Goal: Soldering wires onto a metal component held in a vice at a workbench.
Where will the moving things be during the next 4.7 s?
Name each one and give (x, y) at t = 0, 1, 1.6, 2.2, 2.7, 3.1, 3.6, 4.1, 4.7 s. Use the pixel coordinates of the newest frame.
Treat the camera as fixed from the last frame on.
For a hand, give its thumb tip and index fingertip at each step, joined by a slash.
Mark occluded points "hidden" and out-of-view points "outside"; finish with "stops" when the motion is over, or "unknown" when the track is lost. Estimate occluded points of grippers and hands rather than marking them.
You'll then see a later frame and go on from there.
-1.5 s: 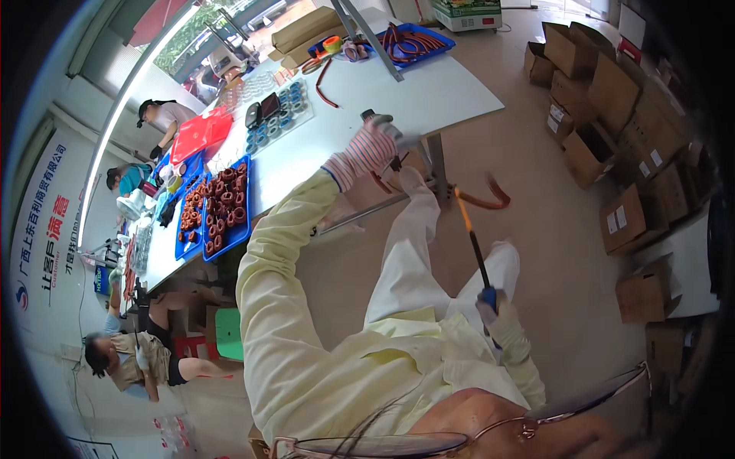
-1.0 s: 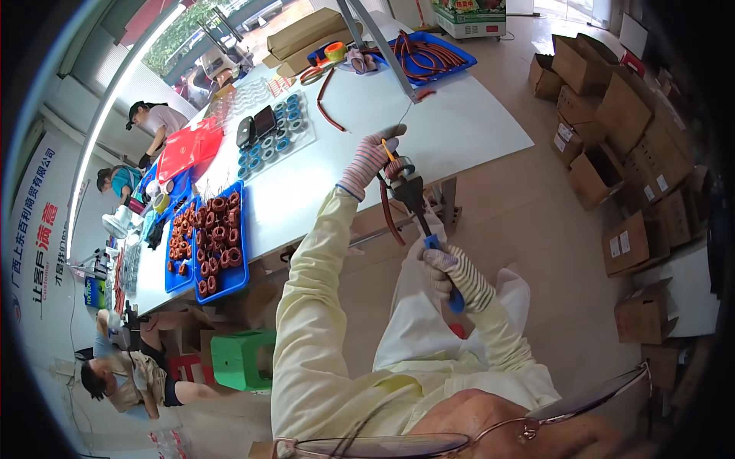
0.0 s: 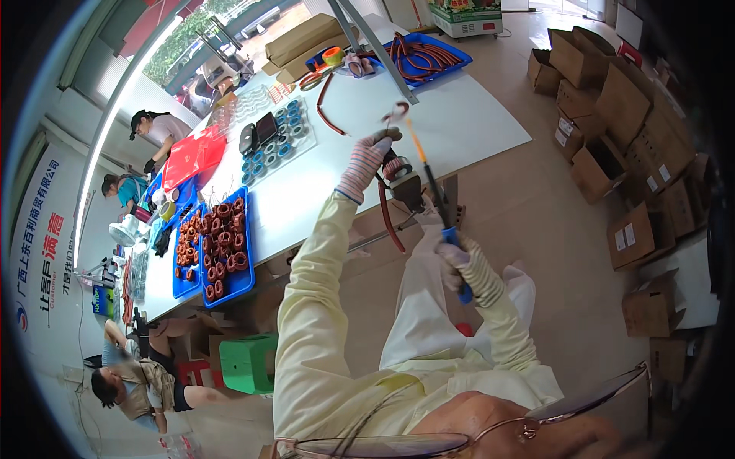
blue-handled hook tool with orange tip: (441, 210) (481, 323) (425, 228) (490, 310) (469, 219) (420, 231) (488, 326) (418, 225) (471, 286)
copper wire with red sleeved ends: (399, 111) hidden (398, 100) (486, 188) (458, 80) (435, 104) (464, 291) (415, 127) (512, 159)
left hand: (389, 140)/(397, 134) (369, 149)/(376, 134) (388, 140)/(392, 132) (398, 163)/(420, 156) (390, 121)/(401, 112) (388, 144)/(395, 134) (401, 171)/(412, 166) (389, 143)/(395, 136) (417, 151)/(426, 147)
right hand: (441, 254)/(444, 260) (490, 351)/(490, 359) (430, 250)/(429, 259) (489, 348)/(488, 349) (487, 258)/(489, 254) (425, 257)/(425, 269) (489, 358)/(489, 354) (428, 260)/(426, 268) (474, 322)/(475, 319)

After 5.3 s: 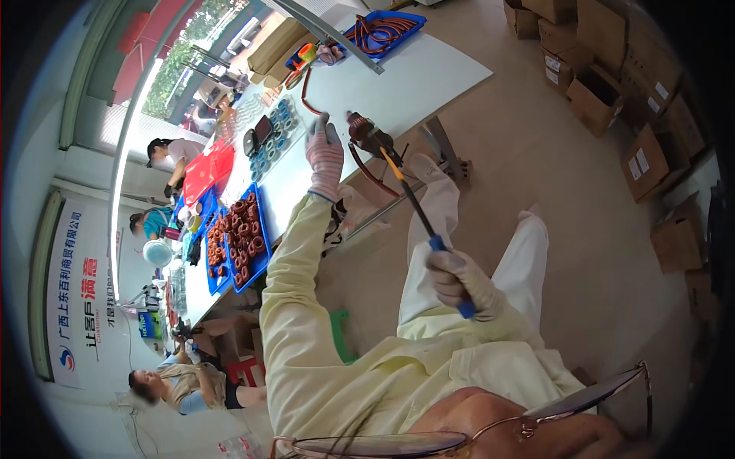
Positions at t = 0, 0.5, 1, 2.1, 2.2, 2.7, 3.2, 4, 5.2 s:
blue-handled hook tool with orange tip: (428, 227) (430, 207) (450, 241) (481, 258) (484, 236) (405, 193) (477, 231) (466, 258) (398, 73)
copper wire with red sleeved ends: (457, 81) (440, 69) hidden (477, 186) (492, 134) (355, 112) (469, 107) hidden (453, 117)
left hand: (341, 124)/(337, 110) (371, 98)/(380, 87) (349, 130)/(344, 111) (375, 144)/(389, 127) (386, 127)/(396, 116) (342, 130)/(343, 134) (381, 115)/(385, 113) (341, 131)/(335, 112) (393, 133)/(378, 131)
right hand: (448, 255)/(451, 269) (440, 235)/(439, 237) (469, 272)/(481, 289) (492, 290)/(493, 295) (484, 274)/(485, 274) (414, 207)/(419, 220) (484, 261)/(486, 263) (482, 290)/(485, 298) (445, 84)/(442, 76)

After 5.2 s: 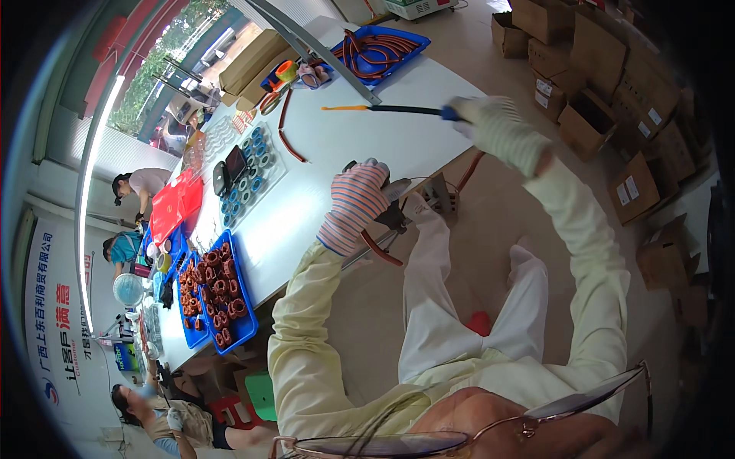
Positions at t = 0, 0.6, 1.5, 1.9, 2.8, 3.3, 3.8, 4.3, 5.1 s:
blue-handled hook tool with orange tip: (408, 109) (372, 106) stops
wire-wound ring core: hidden hidden hidden hidden (411, 325) (461, 333) (400, 270) (369, 173) (369, 177)
copper wire with red sleeved ends: (471, 170) (439, 103) (417, 102) (427, 99) (515, 294) (505, 255) (509, 233) (470, 124) (468, 137)
metal vice handle: (394, 234) (397, 235) (401, 236) (414, 230) (401, 246) (401, 246) (401, 246) hidden hidden
left hand: (399, 187)/(379, 182) (386, 186)/(377, 181) (396, 172)/(380, 178) (402, 176)/(384, 180) (430, 303)/(434, 265) (468, 312)/(485, 322) (405, 272)/(397, 258) (370, 170)/(368, 164) (370, 176)/(366, 164)
right hand: (465, 129)/(461, 117) (387, 172)/(393, 183) (416, 207)/(383, 220) (401, 212)/(407, 232) (407, 343)/(416, 290) (463, 331)/(466, 295) (487, 228)/(470, 229) (419, 195)/(401, 202) (395, 217)/(391, 201)

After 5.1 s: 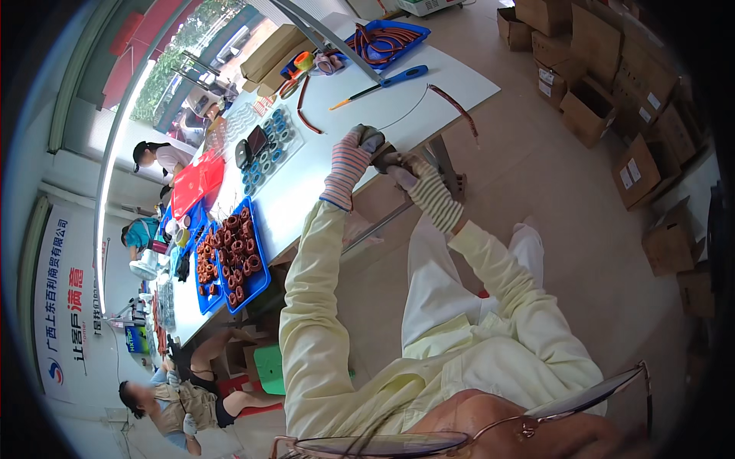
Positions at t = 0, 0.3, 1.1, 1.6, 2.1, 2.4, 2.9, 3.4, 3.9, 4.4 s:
blue-handled hook tool with orange tip: (379, 86) (379, 86) (379, 86) (379, 86) (379, 86) (379, 86) (379, 86) (379, 86) (379, 86) (397, 107)
copper wire with red sleeved ends: (457, 107) (452, 117) (450, 114) (458, 115) (453, 117) (453, 117) (450, 116) (437, 123) (427, 120) (414, 130)
metal vice handle: hidden (404, 178) (387, 177) hidden hidden hidden hidden hidden hidden hidden
left hand: (374, 141)/(371, 132) (372, 143)/(371, 136) (375, 136)/(375, 134) (379, 136)/(379, 133) (429, 141)/(431, 132) (379, 134)/(404, 137) (440, 150)/(435, 140) (444, 136)/(436, 132) (445, 133)/(434, 134) (434, 120)/(429, 123)
right hand: (394, 169)/(392, 158) (413, 159)/(411, 156) (387, 189)/(389, 183) (383, 156)/(390, 154) (412, 177)/(410, 173) (400, 180)/(396, 183) (399, 192)/(396, 186) (427, 138)/(429, 132) (407, 92)/(404, 86) (423, 104)/(419, 97)

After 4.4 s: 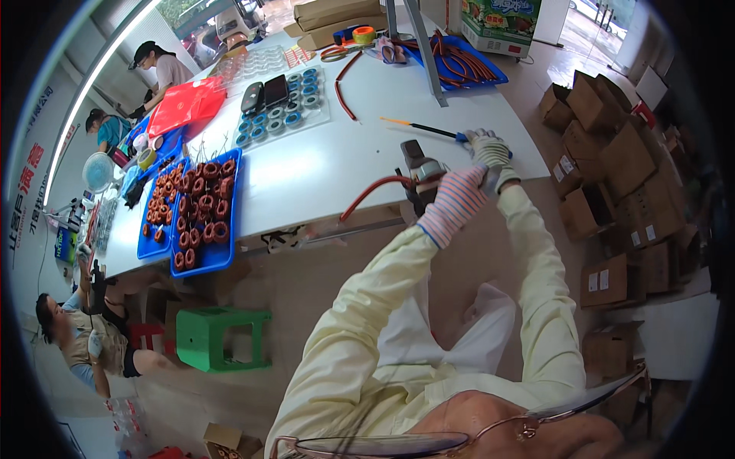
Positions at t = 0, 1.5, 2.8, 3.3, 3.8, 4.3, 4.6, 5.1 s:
blue-handled hook tool with orange tip: (448, 134) (447, 327) (470, 214) (481, 283) (500, 313) (481, 234) (465, 291) (469, 367)
copper wire with red sleeved ends: (469, 174) (420, 278) (392, 67) (408, 116) (435, 260) (413, 97) (395, 140) (483, 221)
left hand: (496, 179)/(488, 177) (424, 215)/(429, 209) (396, 76)/(411, 73) (400, 123)/(403, 124) (394, 201)/(401, 176) (428, 109)/(440, 117) (388, 137)/(381, 131) (455, 228)/(463, 205)
right hand: (474, 145)/(473, 136) (437, 357)/(436, 361) (496, 235)/(488, 246) (502, 323)/(482, 337) (493, 349)/(487, 341) (501, 263)/(492, 275) (471, 331)/(469, 334) (468, 405)/(464, 402)

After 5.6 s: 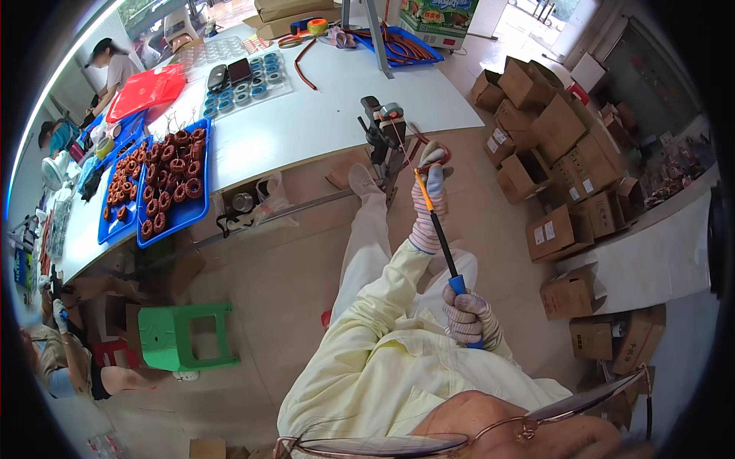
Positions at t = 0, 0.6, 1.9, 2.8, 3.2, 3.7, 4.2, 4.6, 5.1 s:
blue-handled hook tool with orange tip: (449, 257) (455, 238) (456, 301) (460, 186) (436, 158) (433, 191) (450, 240) (464, 270) (444, 282)
copper wire with red sleeved ends: (439, 151) (375, 232) (397, 243) (217, 118) (317, 58) (357, 61) (414, 143) (410, 137) (390, 254)
left hand: (436, 172)/(434, 159) (393, 215)/(401, 210) (395, 264)/(396, 245) (306, 87)/(321, 80) (349, 51)/(364, 53) (364, 72)/(363, 71) (400, 160)/(419, 144) (403, 166)/(420, 151) (389, 164)/(401, 146)
right hand: (462, 298)/(456, 299) (473, 270)/(467, 271) (454, 333)/(460, 322) (471, 220)/(467, 219) (453, 169)/(445, 183) (449, 223)/(444, 227) (459, 283)/(455, 284) (477, 309)/(465, 309) (451, 321)/(455, 303)

